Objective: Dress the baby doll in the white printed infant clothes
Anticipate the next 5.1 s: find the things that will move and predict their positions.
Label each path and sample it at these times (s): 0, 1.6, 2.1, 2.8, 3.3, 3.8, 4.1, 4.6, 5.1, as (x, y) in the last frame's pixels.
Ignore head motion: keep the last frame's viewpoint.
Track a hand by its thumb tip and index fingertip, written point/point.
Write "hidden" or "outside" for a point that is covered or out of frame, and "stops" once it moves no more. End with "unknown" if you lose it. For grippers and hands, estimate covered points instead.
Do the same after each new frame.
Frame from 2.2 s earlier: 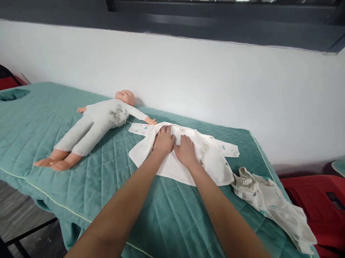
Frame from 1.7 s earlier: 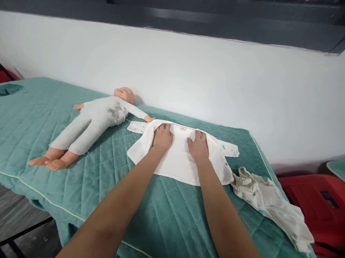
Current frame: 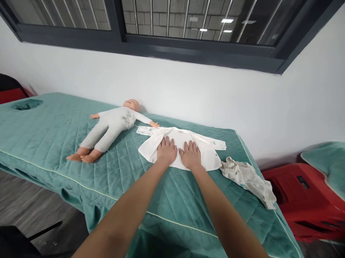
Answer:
baby doll with white cloth body: (116, 120) (114, 109) (180, 135) (185, 141) (186, 146) (193, 147) (192, 148) (192, 149) (192, 144)
white printed infant shirt: (180, 147) (180, 147) (180, 147) (180, 147) (164, 152) (170, 150) stops
left hand: (176, 145)/(173, 138) (99, 103)/(110, 112) (170, 130)/(173, 131) (171, 135)/(173, 136) (163, 135)/(164, 135) (155, 131)/(157, 132) (152, 130)/(154, 130) (162, 133)/(164, 135) (159, 131)/(157, 131)

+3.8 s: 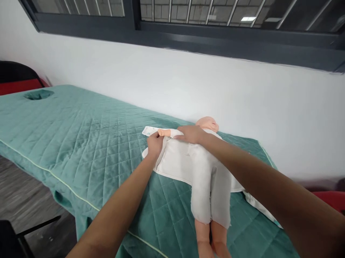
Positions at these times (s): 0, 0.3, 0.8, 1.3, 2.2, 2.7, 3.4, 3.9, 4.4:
baby doll with white cloth body: (207, 158) (206, 159) (204, 160) (207, 155) (190, 150) (194, 155) (194, 155) (194, 155) (191, 146)
white printed infant shirt: (178, 158) (178, 158) (177, 159) (178, 158) (204, 172) (204, 167) (182, 143) (178, 147) (179, 144)
left hand: (163, 134)/(165, 136) (160, 133)/(162, 133) (171, 138)/(173, 140) (167, 135)/(166, 135) (189, 124)/(188, 127) (195, 146)/(196, 141) (184, 164)/(186, 165) (200, 135)/(196, 131) (226, 152)/(227, 151)
right hand: (174, 136)/(179, 135) (176, 139)/(181, 137) (175, 138)/(180, 137) (210, 130)/(210, 126) (207, 148)/(208, 138) (204, 149)/(205, 139) (204, 149)/(205, 140) (207, 146)/(206, 140) (200, 149)/(201, 138)

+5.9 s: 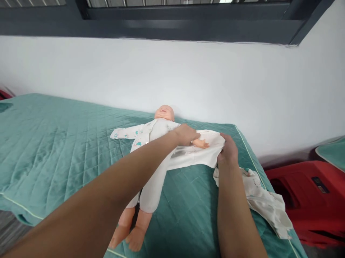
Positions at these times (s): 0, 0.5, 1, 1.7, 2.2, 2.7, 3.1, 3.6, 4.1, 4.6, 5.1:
baby doll with white cloth body: (159, 135) (158, 135) (157, 140) (154, 150) stops
white printed infant shirt: (186, 153) (185, 153) (175, 145) (169, 136) (163, 136) (156, 136) (151, 141) (154, 143) (154, 144) (153, 144) (150, 144)
right hand: (220, 133)/(221, 136) (208, 125)/(202, 126) (178, 136)/(179, 126) (165, 153)/(166, 146) (152, 154)/(153, 158) (153, 149)/(152, 144) (153, 151)/(153, 136) (170, 169)/(181, 154) (176, 174)/(179, 162) (180, 176)/(179, 161) (172, 171)/(165, 154)

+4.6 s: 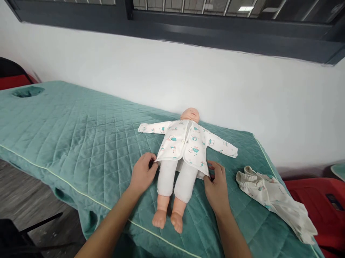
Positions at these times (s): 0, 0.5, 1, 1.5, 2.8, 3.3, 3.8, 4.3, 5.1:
white printed infant shirt: (185, 143) (184, 142) (184, 142) (185, 143) (192, 138) (191, 138) (192, 138) (193, 135) (192, 135)
left hand: (154, 162)/(156, 162) (155, 164)/(158, 161) (154, 159)/(157, 154) (171, 128)/(178, 129) (149, 119)/(151, 118) (145, 120)/(147, 119) (157, 119)/(155, 114) (188, 156)/(189, 146) (161, 128)/(159, 129)
right hand: (207, 176)/(206, 161) (203, 170)/(199, 153) (197, 168)/(191, 159) (211, 139)/(205, 139) (225, 140)/(226, 138) (228, 139)/(228, 135) (231, 145)/(235, 139) (195, 152)/(196, 151) (225, 144)/(226, 147)

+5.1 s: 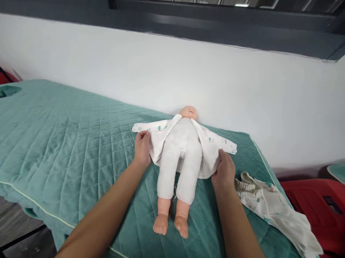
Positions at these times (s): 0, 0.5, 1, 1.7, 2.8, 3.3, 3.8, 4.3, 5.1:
white printed infant pants: (277, 210) (277, 210) (277, 210) (256, 217) (145, 228) (166, 187) (166, 187) (163, 183) (169, 204)
left hand: (150, 132)/(148, 133) (166, 141)/(167, 131) (166, 146)/(168, 135) (223, 223)/(233, 190) unknown
right hand: (220, 149)/(221, 151) (202, 151)/(202, 143) (199, 174)/(200, 157) (234, 217)/(235, 220) unknown

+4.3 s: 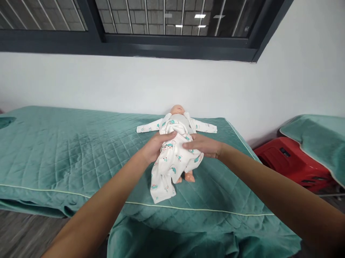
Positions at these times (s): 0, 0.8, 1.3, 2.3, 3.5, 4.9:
white printed infant pants: (172, 158) (179, 175) (179, 180) (182, 160) (176, 156) (175, 158)
left hand: (179, 132)/(185, 134) (191, 157)/(191, 159) (194, 169)/(193, 168) (196, 142)/(195, 142) (177, 129)/(177, 133) (173, 129)/(177, 133)
right hand: (181, 143)/(176, 145) (189, 168)/(186, 166) (192, 170)/(190, 167) (200, 144)/(196, 141) (176, 136)/(178, 135) (176, 139)/(173, 138)

